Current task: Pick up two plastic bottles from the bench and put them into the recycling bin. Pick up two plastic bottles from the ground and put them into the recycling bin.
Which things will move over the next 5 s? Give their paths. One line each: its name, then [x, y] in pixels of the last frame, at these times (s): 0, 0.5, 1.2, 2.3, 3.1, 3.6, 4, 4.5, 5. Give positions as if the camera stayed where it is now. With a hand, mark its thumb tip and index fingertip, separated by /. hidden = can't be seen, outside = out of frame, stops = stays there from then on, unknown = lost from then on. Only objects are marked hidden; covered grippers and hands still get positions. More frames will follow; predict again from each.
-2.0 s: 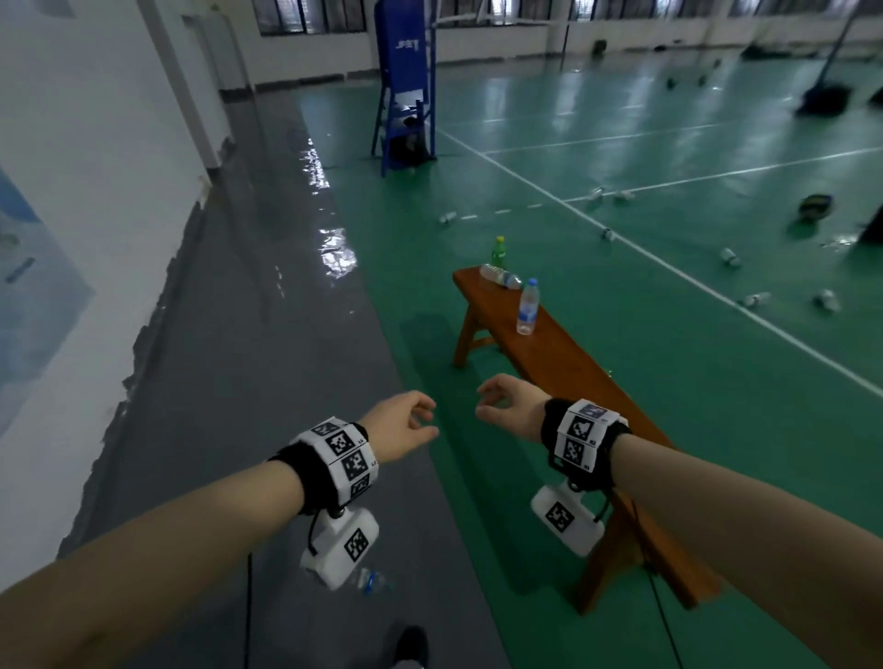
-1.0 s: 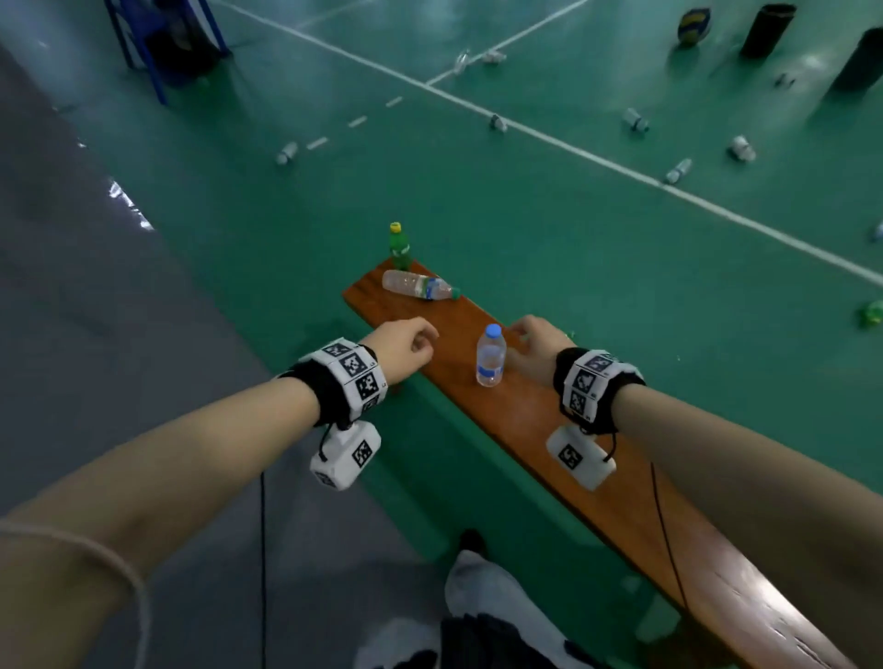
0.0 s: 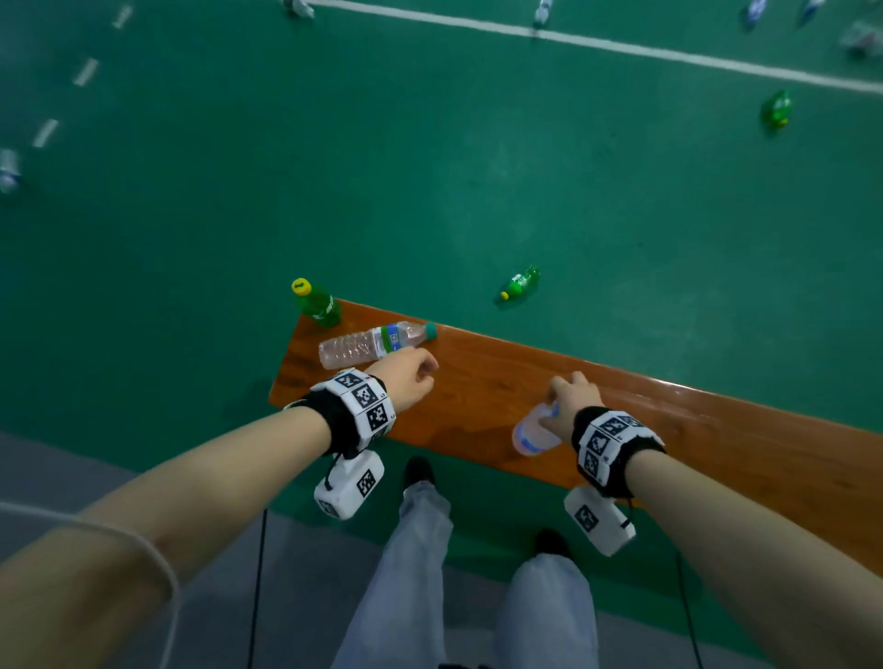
clear bottle with blue cap and blue label: [537, 429] [497, 390] [460, 349] [492, 382] outside outside hidden outside outside
clear bottle with green cap and blue-green label: [375, 343] [375, 343] [400, 338] [445, 341] hidden hidden hidden outside outside
left hand: [433, 375]/[438, 363] [421, 373]/[429, 356] [390, 346]/[399, 335] [430, 363]/[454, 346] unknown
right hand: [544, 413]/[551, 401] [511, 380]/[527, 366] [466, 341]/[485, 339] [506, 379]/[521, 386] unknown

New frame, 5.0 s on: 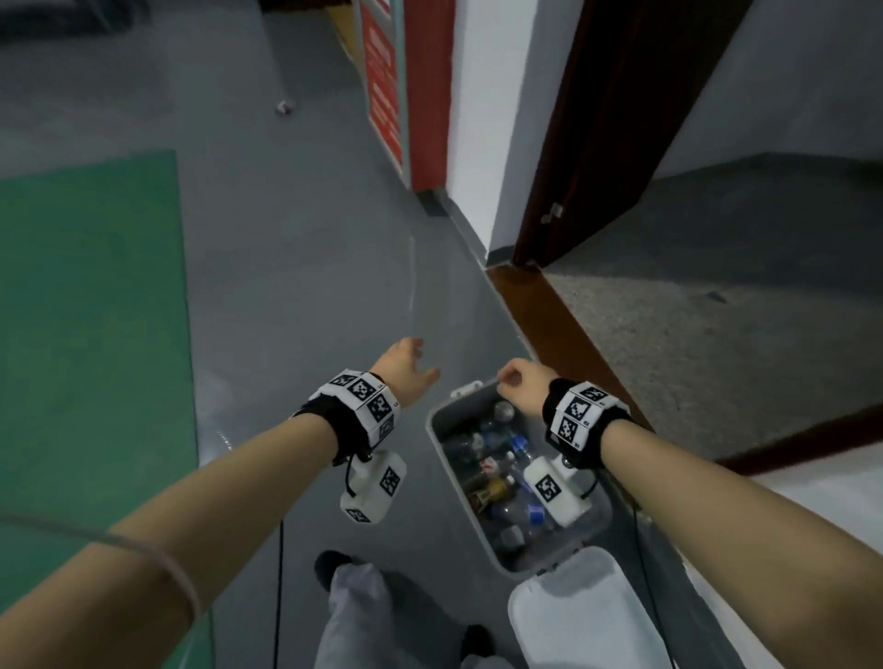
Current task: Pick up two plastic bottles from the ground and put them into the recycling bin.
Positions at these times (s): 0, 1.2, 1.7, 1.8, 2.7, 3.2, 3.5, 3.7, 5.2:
left hand: [435, 370]/[417, 340] outside outside outside outside outside outside outside outside
right hand: [499, 387]/[500, 383] outside outside outside outside outside outside outside outside

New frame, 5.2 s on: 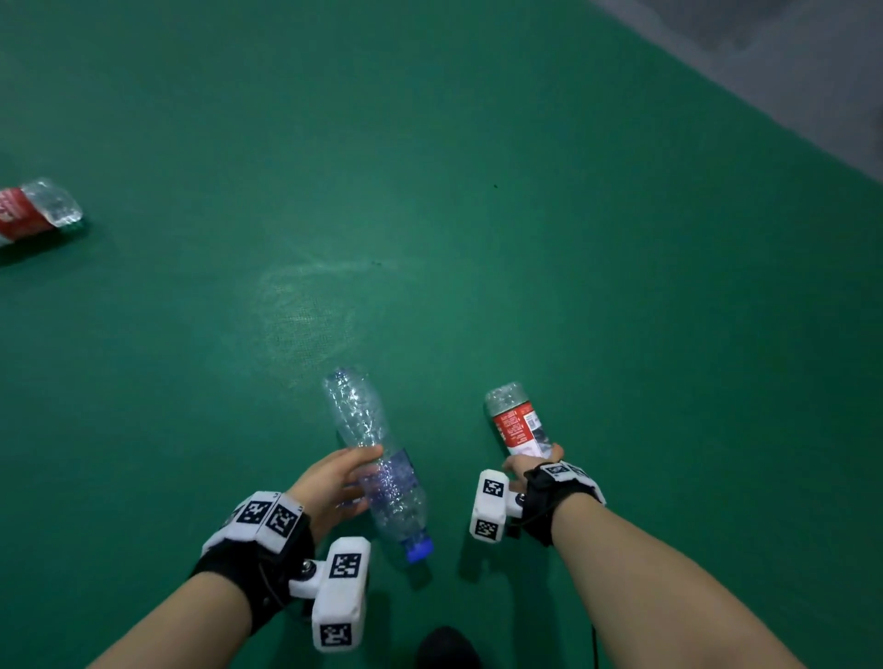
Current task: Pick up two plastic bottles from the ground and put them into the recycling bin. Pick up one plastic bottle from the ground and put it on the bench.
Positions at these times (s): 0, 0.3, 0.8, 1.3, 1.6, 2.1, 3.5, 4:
clear bottle with blue cap and loose purple label: [377, 462] [354, 468] hidden hidden hidden hidden hidden hidden
clear bottle with red cap and red label: [523, 432] [504, 414] hidden hidden hidden hidden hidden hidden
left hand: [387, 454]/[384, 463] [365, 456]/[359, 466] unknown
right hand: [496, 469]/[533, 454] [483, 466]/[515, 438] unknown

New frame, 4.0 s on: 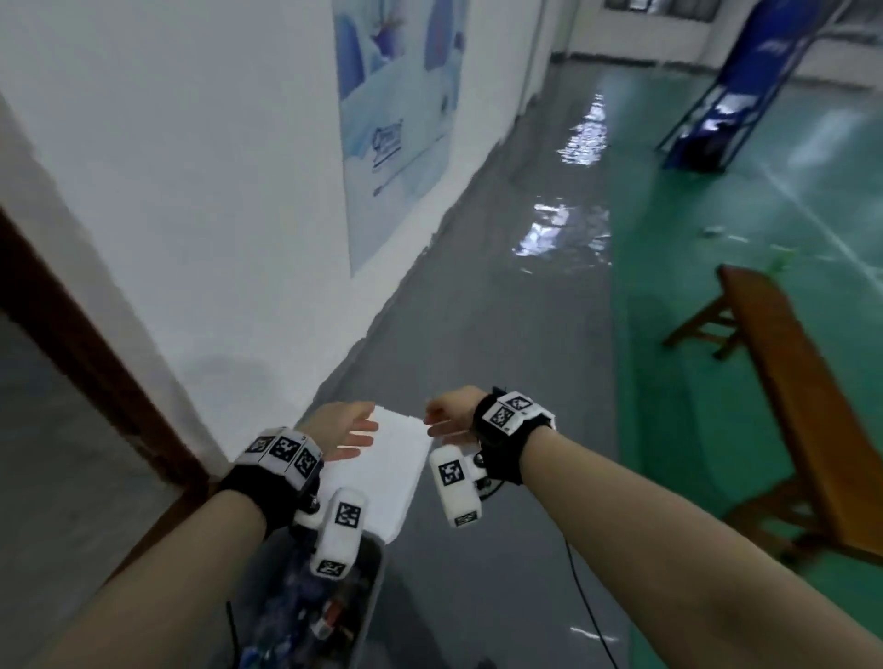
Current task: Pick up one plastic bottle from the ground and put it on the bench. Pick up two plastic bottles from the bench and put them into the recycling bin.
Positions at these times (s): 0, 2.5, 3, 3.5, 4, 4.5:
clear bottle with green cap and blue-green label: hidden hidden hidden [622, 259] [711, 195] [790, 191]
left hand: [374, 407]/[378, 418] [521, 368]/[525, 371] [529, 354]/[538, 355] [607, 225]/[610, 224] [682, 175]/[682, 175] [753, 171]/[754, 170]

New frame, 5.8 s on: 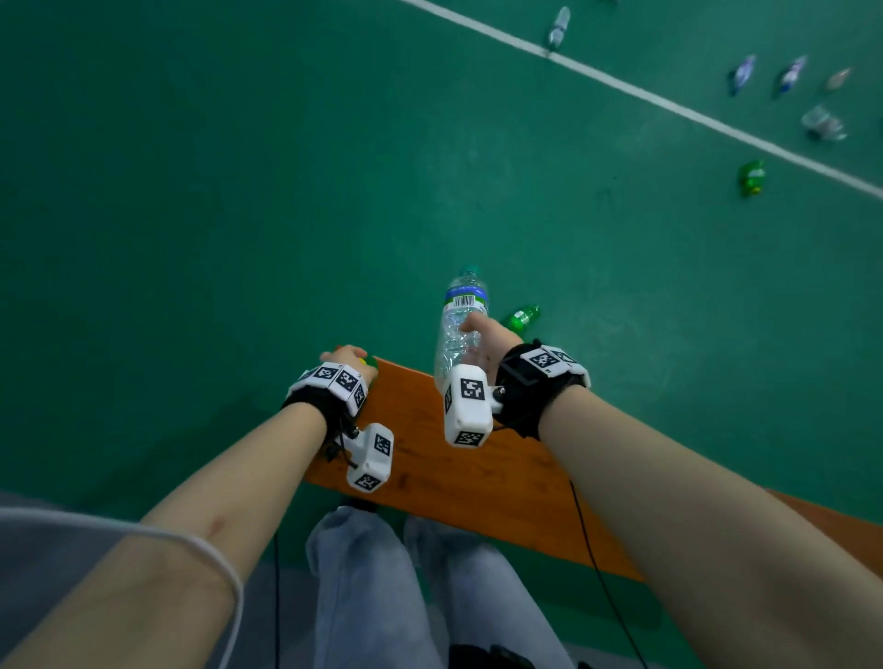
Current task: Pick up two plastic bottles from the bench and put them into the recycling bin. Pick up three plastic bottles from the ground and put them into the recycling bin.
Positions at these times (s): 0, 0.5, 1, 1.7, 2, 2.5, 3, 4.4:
clear bottle with green cap and blue-green label: [462, 327] [576, 335] outside hidden outside outside outside hidden
green soda bottle with yellow cap: [367, 361] [507, 357] outside hidden outside outside outside outside
left hand: [369, 374]/[362, 356] [516, 317]/[519, 303] outside unknown
right hand: [449, 329]/[464, 337] [560, 349]/[560, 359] outside unknown

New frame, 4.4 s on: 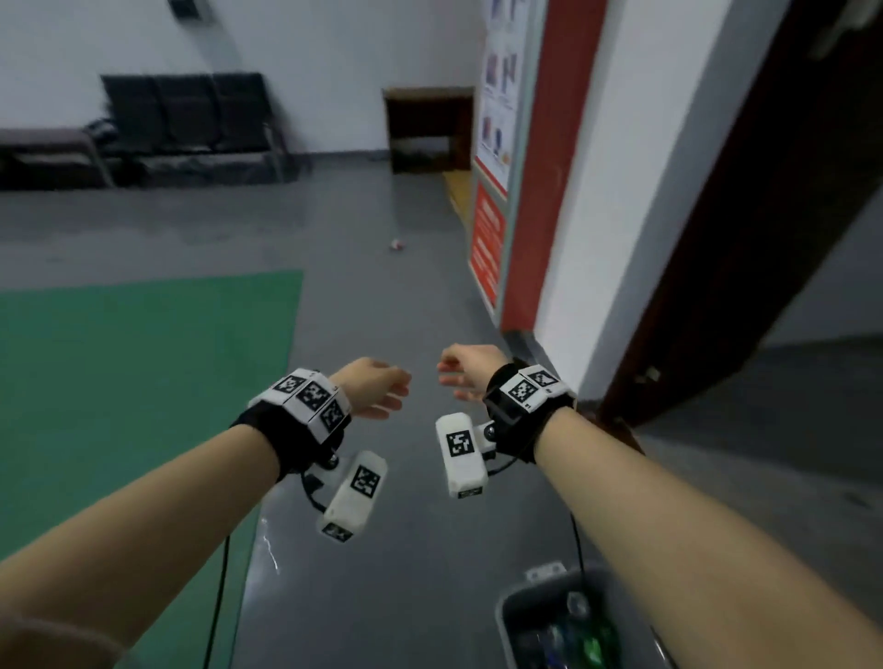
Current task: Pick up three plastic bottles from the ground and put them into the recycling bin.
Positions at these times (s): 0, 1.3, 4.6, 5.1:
left hand: [409, 376]/[411, 385] outside outside unknown
right hand: [443, 355]/[441, 360] outside outside unknown

